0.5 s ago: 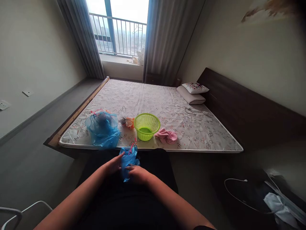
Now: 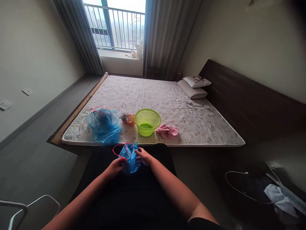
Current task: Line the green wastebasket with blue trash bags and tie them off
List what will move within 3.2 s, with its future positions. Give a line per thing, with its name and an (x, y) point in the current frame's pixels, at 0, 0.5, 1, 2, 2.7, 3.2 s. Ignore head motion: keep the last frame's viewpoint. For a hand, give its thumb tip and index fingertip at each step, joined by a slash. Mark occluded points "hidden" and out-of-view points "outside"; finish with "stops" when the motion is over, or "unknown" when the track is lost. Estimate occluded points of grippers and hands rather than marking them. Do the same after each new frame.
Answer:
blue drawstring trash bag: (130, 157) (133, 149) (130, 153) (135, 147) (149, 104) (147, 115)
left hand: (128, 165)/(128, 163) (127, 172)/(125, 172) (126, 154)/(124, 140) (110, 141)/(113, 140) (121, 100)/(121, 97) (139, 123)/(140, 122)
right hand: (134, 150)/(135, 149) (145, 142)/(141, 145) (131, 160)/(130, 150) unknown

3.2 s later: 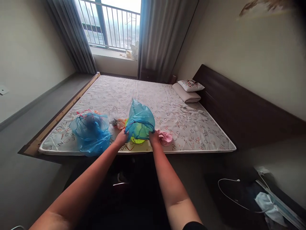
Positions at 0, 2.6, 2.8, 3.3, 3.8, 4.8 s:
green wastebasket: (139, 133) (139, 133) (139, 133) (115, 147) (115, 147) (117, 144)
blue drawstring trash bag: (140, 121) (113, 152) (114, 150) (115, 148) (114, 152) (116, 150)
right hand: (150, 132)/(150, 133) (139, 141)/(140, 141) (140, 140)/(142, 141) (143, 140)/(143, 142) (140, 145)/(139, 147) (139, 146)/(139, 145)

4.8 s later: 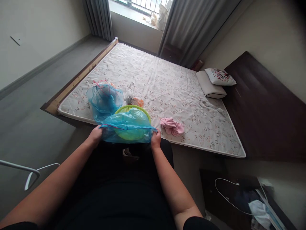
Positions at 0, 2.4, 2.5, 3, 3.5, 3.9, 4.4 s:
green wastebasket: (132, 123) (131, 143) (131, 144) (143, 122) (145, 117) stops
blue drawstring trash bag: (129, 127) (131, 141) (131, 142) (143, 121) (145, 116) stops
left hand: (109, 126)/(108, 125) (125, 126)/(125, 127) (124, 127)/(125, 127) (110, 122)/(109, 119) (114, 125)/(114, 123) (109, 125)/(110, 124) (105, 127)/(106, 125)

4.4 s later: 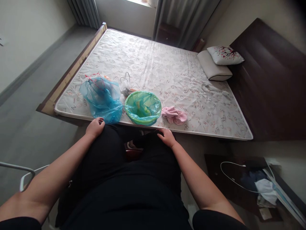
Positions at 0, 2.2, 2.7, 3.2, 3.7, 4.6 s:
small white and orange plastic bag: (129, 91) hidden hidden (146, 111) (142, 112) (142, 112)
right hand: (157, 134)/(156, 130) (161, 125)/(160, 127) (160, 124)/(159, 126) (161, 123)/(160, 126) stops

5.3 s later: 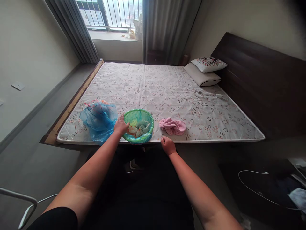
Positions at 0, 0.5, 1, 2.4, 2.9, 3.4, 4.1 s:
green wastebasket: (138, 126) (138, 127) (136, 130) (138, 129) (141, 133) (141, 137) (127, 138)
blue drawstring trash bag: (138, 126) (138, 127) (136, 130) (138, 129) (141, 133) (141, 137) (127, 141)
small white and orange plastic bag: (138, 130) (138, 131) (136, 133) (138, 131) (141, 135) (141, 138) (130, 134)
left hand: (128, 122)/(122, 115) (128, 123)/(123, 115) (126, 126)/(124, 115) (117, 130)/(114, 132) (131, 137)/(125, 129) (129, 142)/(125, 132) (138, 144)/(140, 137)
right hand: (162, 138)/(161, 142) (162, 139)/(161, 143) (161, 138)/(162, 143) (154, 132)/(156, 132) (159, 130)/(161, 130) (158, 127)/(158, 130) (136, 130)/(137, 131)

